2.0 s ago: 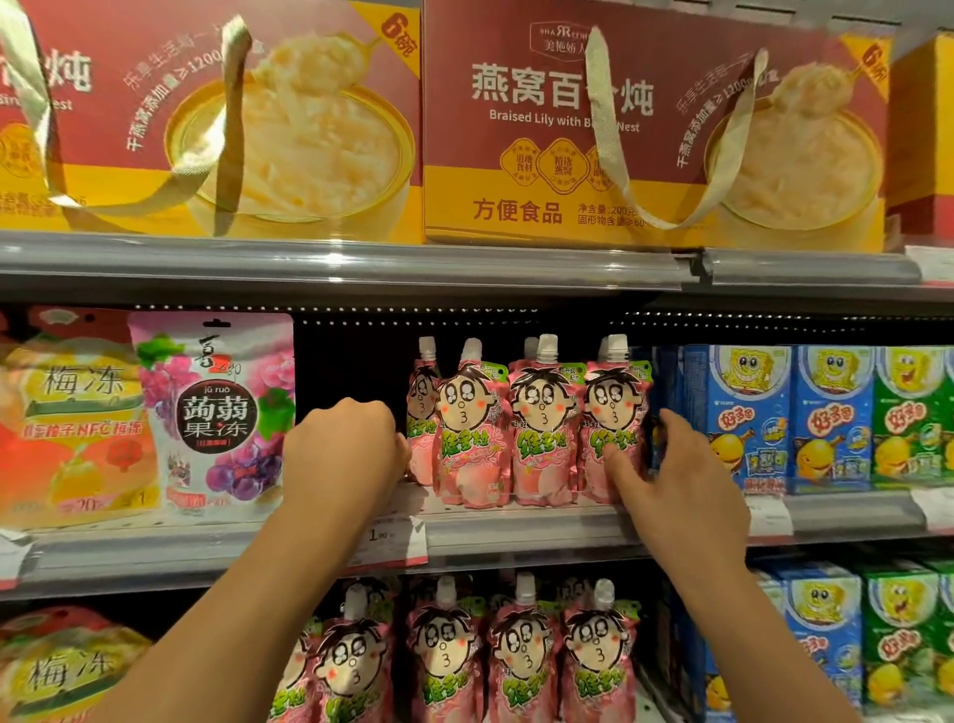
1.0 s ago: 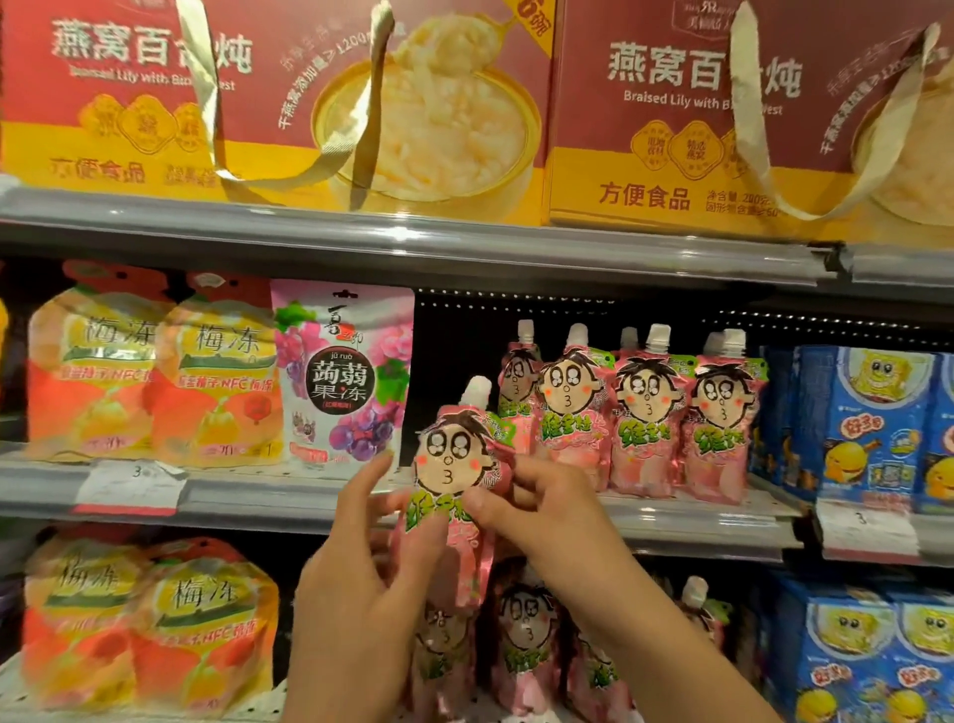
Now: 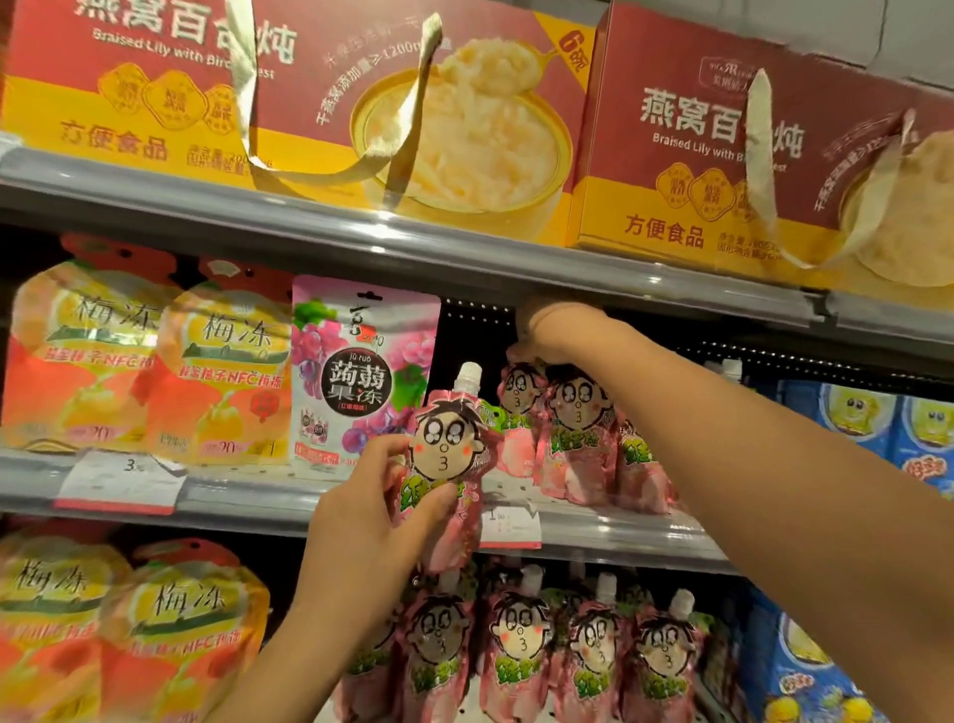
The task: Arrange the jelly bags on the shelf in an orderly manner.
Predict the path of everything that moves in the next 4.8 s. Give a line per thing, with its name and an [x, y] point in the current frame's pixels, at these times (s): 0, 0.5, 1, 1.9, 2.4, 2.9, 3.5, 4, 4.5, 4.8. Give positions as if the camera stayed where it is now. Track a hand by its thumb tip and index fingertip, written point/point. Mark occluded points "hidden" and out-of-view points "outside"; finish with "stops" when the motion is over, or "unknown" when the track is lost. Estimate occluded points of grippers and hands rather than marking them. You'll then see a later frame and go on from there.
pink spouted jelly pouch with cartoon face: [443, 474] [450, 479] [448, 475] [505, 408] [497, 408] [498, 421] [496, 401] stops
pink spouted jelly pouch with cartoon face: [516, 417] [526, 417] [526, 418] [532, 420] [536, 421] [536, 421] [536, 421] [536, 421] hidden hidden
left hand: [457, 491]/[426, 453] [462, 494]/[434, 462] [461, 494]/[433, 461] [464, 516]/[463, 476] [457, 552]/[468, 534] [461, 560]/[470, 532] [367, 641]/[375, 583] outside outside outside
right hand: [508, 352]/[535, 340] [543, 350]/[546, 342] [537, 347]/[550, 331] [517, 340]/[521, 326] [498, 354]/[505, 322] [495, 361]/[502, 314] [453, 565]/[445, 511] [420, 603]/[431, 538] [411, 462]/[429, 422] [382, 389]/[395, 384]

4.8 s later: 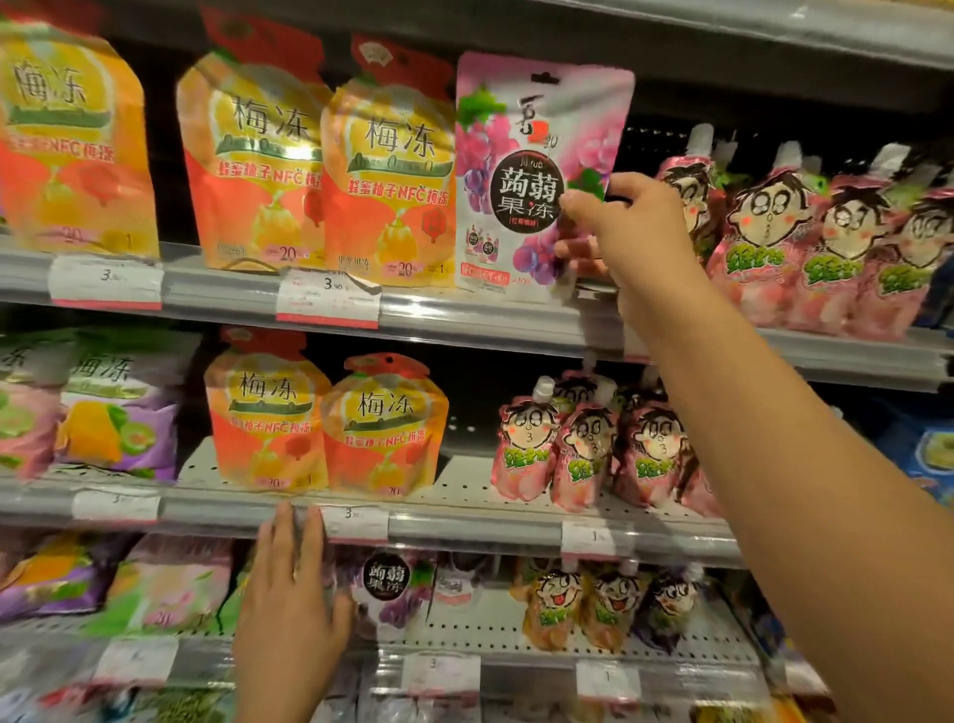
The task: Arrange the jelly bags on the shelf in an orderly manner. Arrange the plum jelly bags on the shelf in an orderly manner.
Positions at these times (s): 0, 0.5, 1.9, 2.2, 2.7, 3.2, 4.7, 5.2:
pink and white grape konjac jelly bag: [529, 182] [661, 247] [475, 594] [466, 592] [468, 590] stops
left hand: [346, 597]/[311, 512] [332, 578]/[307, 512] [425, 581]/[417, 599] [420, 572]/[422, 591] [438, 587]/[434, 581] [339, 609]/[341, 594] outside outside
right hand: [567, 198]/[575, 194] [710, 272]/[702, 264] [506, 599]/[500, 590] [493, 605]/[520, 578] [461, 651]/[462, 592] [386, 616]/[371, 571] [148, 591]/[187, 510] [159, 601]/[189, 511]

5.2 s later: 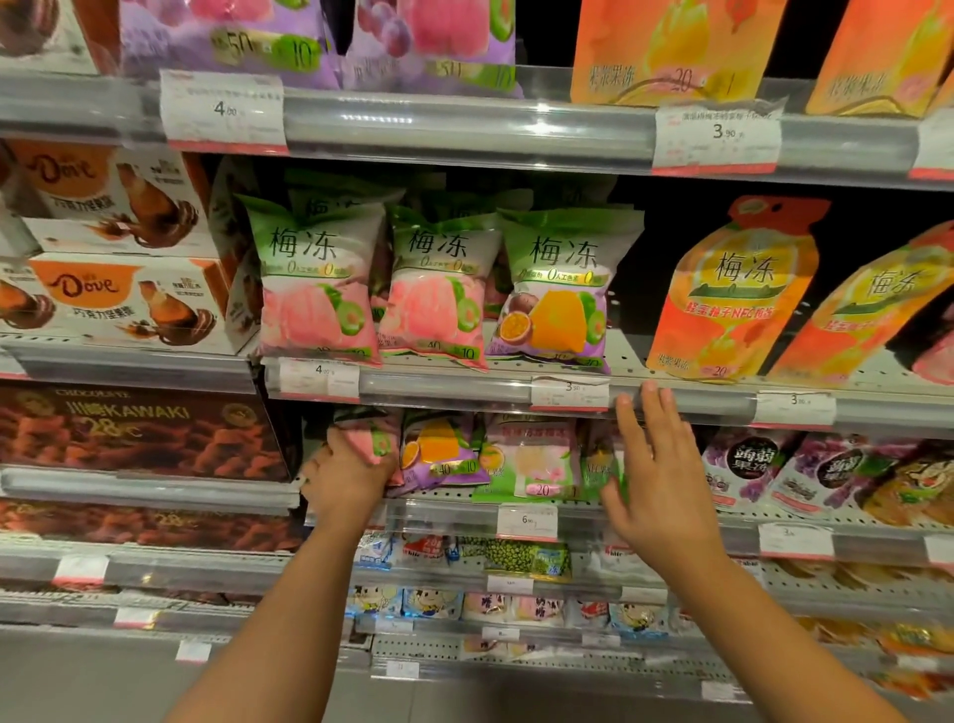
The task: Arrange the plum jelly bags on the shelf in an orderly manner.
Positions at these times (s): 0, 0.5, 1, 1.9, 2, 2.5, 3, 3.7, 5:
green and pink peach plum jelly bag: [368, 444] [353, 457] [316, 487] [432, 338] [471, 331] [561, 300] [557, 297] stops
green and purple passion fruit plum jelly bag: [559, 288] [559, 288] [559, 288] [637, 338] [664, 381] [785, 440] [742, 460] [343, 475] [346, 446]
left hand: [398, 456]/[336, 439] [373, 496]/[316, 455] [344, 562]/[243, 477] [431, 399]/[374, 285] [481, 377]/[413, 272] [612, 323]/[547, 282] [603, 374]/[539, 312] [350, 471]/[323, 485] [401, 474]/[377, 453]
right hand: [609, 479]/[628, 400] [606, 465]/[633, 405] [592, 383]/[634, 318] [597, 375]/[707, 313] [625, 422]/[731, 361] [783, 481]/[860, 424] [751, 508]/[787, 434] [436, 512]/[440, 457] [520, 527]/[513, 480]

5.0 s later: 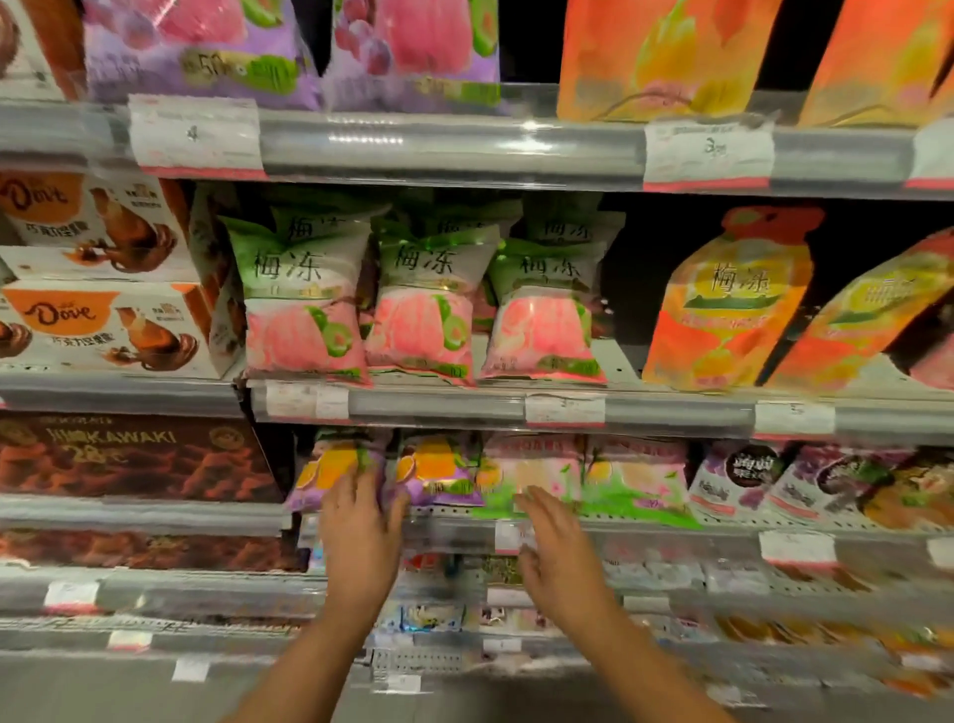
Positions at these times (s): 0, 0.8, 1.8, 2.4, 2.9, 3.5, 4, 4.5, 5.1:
blue candy bag with cartoon boy: hidden hidden [640, 624] [635, 609] [638, 647] [601, 600] [597, 594] [593, 600] [487, 584]
White Rabbit candy bag: hidden hidden [419, 540] [419, 540] [419, 540] [419, 540] [424, 531] [444, 618] [371, 685]
left hand: [397, 494]/[372, 473] [548, 609]/[517, 532] [537, 688]/[517, 636] [534, 686]/[517, 635] [531, 690]/[520, 638] [511, 671]/[513, 652] [454, 562]/[404, 553] [470, 649]/[449, 635] [402, 704]/[375, 696]
right hand: [520, 545]/[512, 497] [638, 613]/[652, 532] [661, 669]/[670, 647] [642, 624]/[654, 615] [648, 660]/[649, 649] [616, 617]/[638, 632] [609, 622]/[623, 616] [607, 623]/[622, 619] [496, 617]/[512, 608]

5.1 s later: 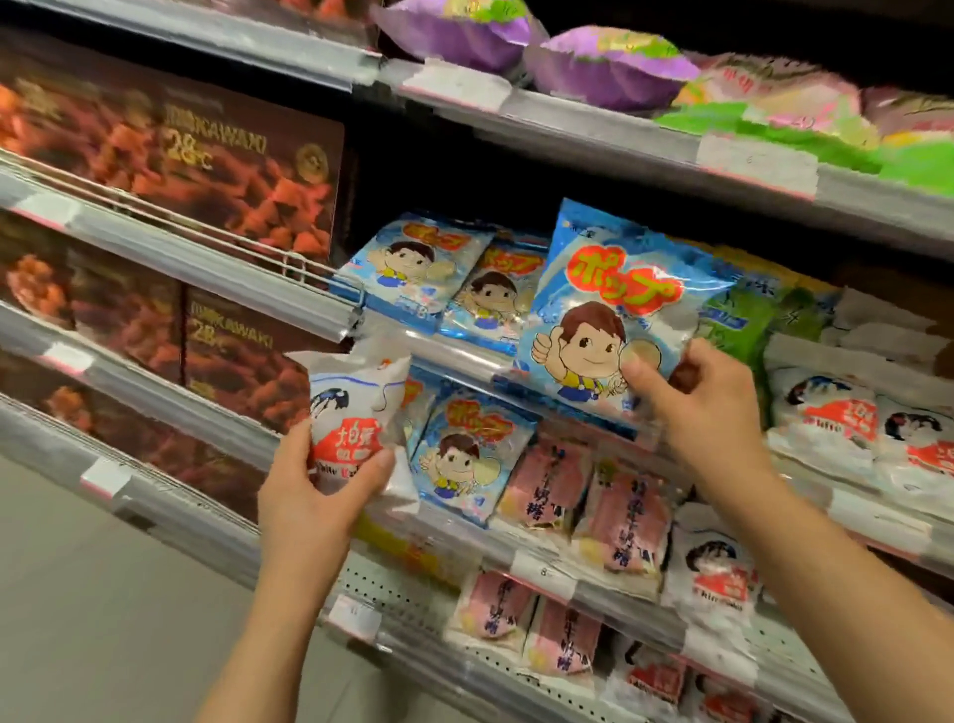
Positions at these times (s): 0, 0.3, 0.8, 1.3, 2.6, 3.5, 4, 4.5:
blue candy bag with cartoon boy: [611, 321] [527, 282] [520, 287] [508, 287] [494, 291] stops
White Rabbit candy bag: [355, 425] [337, 439] [336, 451] [339, 457] [941, 683] [830, 605] stops
White Rabbit candy bag: hidden hidden hidden hidden hidden [927, 650] [899, 644] [911, 647]
left hand: [397, 460]/[357, 432] [370, 473]/[332, 442] [371, 486]/[334, 455] [373, 488]/[336, 462] [722, 562]/[731, 465] [715, 568]/[734, 466] [727, 569]/[733, 464] [711, 568]/[735, 467]
right hand: [622, 356]/[644, 377] [542, 296]/[557, 306] [490, 319]/[500, 280] [483, 320]/[493, 271] [904, 687]/[931, 676] [882, 650]/[945, 657] [861, 657]/[904, 646] [691, 586]/[732, 563]

